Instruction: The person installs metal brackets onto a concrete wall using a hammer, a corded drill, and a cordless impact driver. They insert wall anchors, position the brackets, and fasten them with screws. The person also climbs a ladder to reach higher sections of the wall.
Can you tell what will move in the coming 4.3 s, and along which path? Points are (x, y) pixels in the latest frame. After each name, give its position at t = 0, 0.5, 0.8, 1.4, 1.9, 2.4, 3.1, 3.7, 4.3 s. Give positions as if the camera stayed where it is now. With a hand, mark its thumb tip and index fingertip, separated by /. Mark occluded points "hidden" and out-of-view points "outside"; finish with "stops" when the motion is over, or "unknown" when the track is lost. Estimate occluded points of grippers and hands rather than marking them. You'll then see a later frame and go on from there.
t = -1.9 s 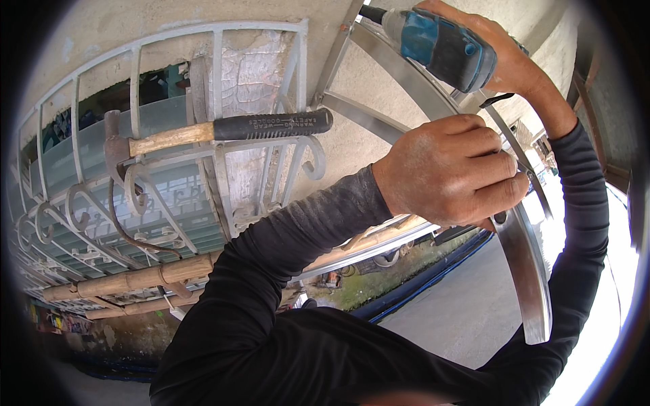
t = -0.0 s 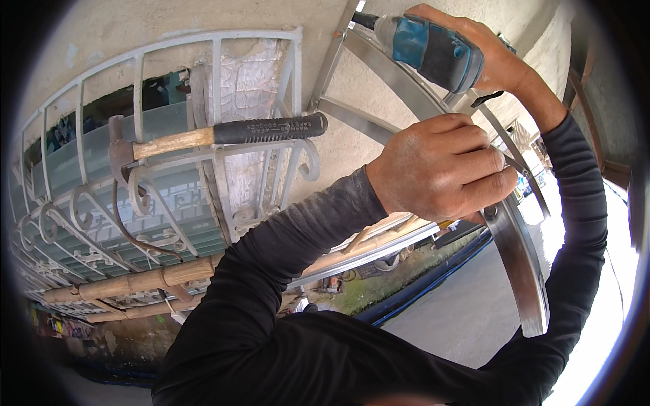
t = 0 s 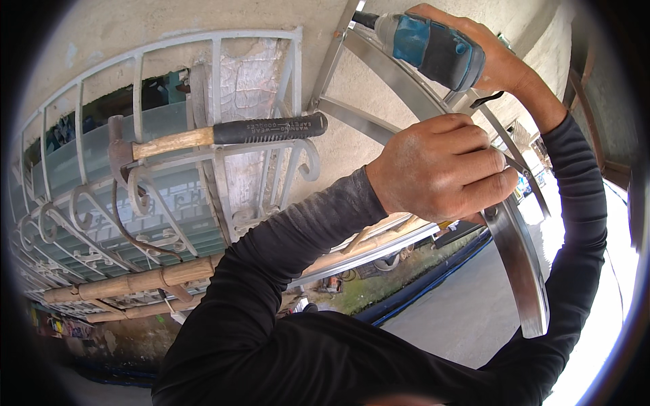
blue and black cordless impact driver: (433, 50) (434, 52) (434, 53) (434, 53) (435, 54) (434, 54) (436, 54) (429, 51) (456, 62)
left hand: (499, 202)/(508, 178) (500, 198)/(511, 175) (500, 199)/(513, 176) (501, 199)/(514, 175) (501, 192)/(514, 177) (502, 192)/(516, 176) (502, 191)/(512, 174) (487, 176)/(507, 165) (467, 159)/(493, 161)
right hand: (430, 84)/(404, 30) (429, 92)/(402, 29) (432, 105)/(403, 33) (428, 100)/(404, 36) (426, 89)/(405, 35) (428, 95)/(403, 37) (436, 90)/(404, 32) (427, 71)/(409, 29) (447, 87)/(446, 66)

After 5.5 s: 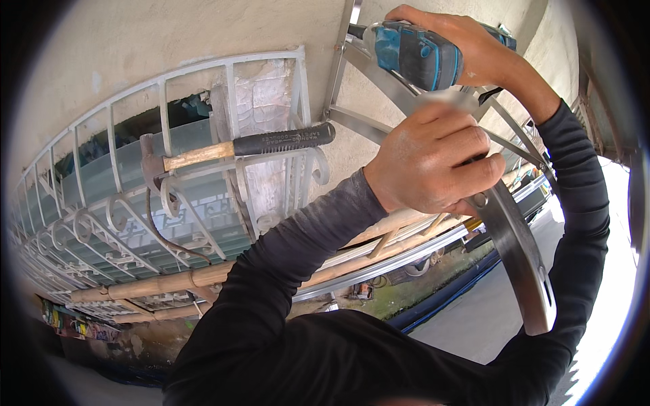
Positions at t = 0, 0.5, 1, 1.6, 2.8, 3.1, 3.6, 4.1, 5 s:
blue and black cordless impact driver: (417, 55) (422, 55) (415, 55) (423, 53) (446, 43) (505, 16) outside stops
left hand: (494, 211)/(491, 166) (498, 211)/(495, 168) (501, 208)/(498, 168) (503, 201)/(497, 171) (487, 183)/(487, 159) (458, 174)/(478, 150) (436, 182)/(471, 147) (422, 175)/(475, 148) (433, 180)/(477, 164)
right hand: (418, 71)/(392, 29) (427, 79)/(386, 27) (417, 89)/(391, 35) (420, 80)/(395, 35) (446, 61)/(418, 7) (484, 20)/outside outside outside outside

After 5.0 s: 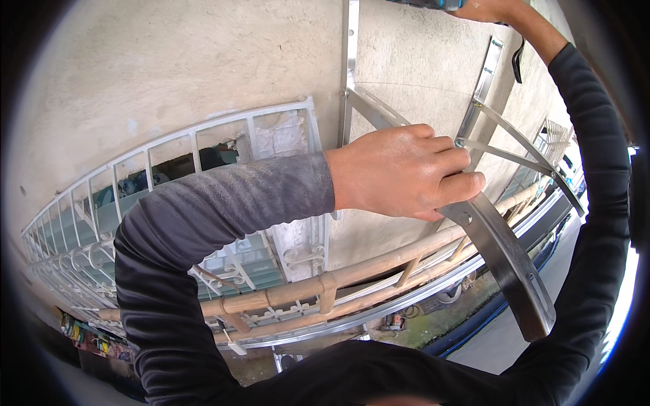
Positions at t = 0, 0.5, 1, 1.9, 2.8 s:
blue and black cordless impact driver: (437, 3) (447, 3) (449, 6) (420, 2) (429, 5)

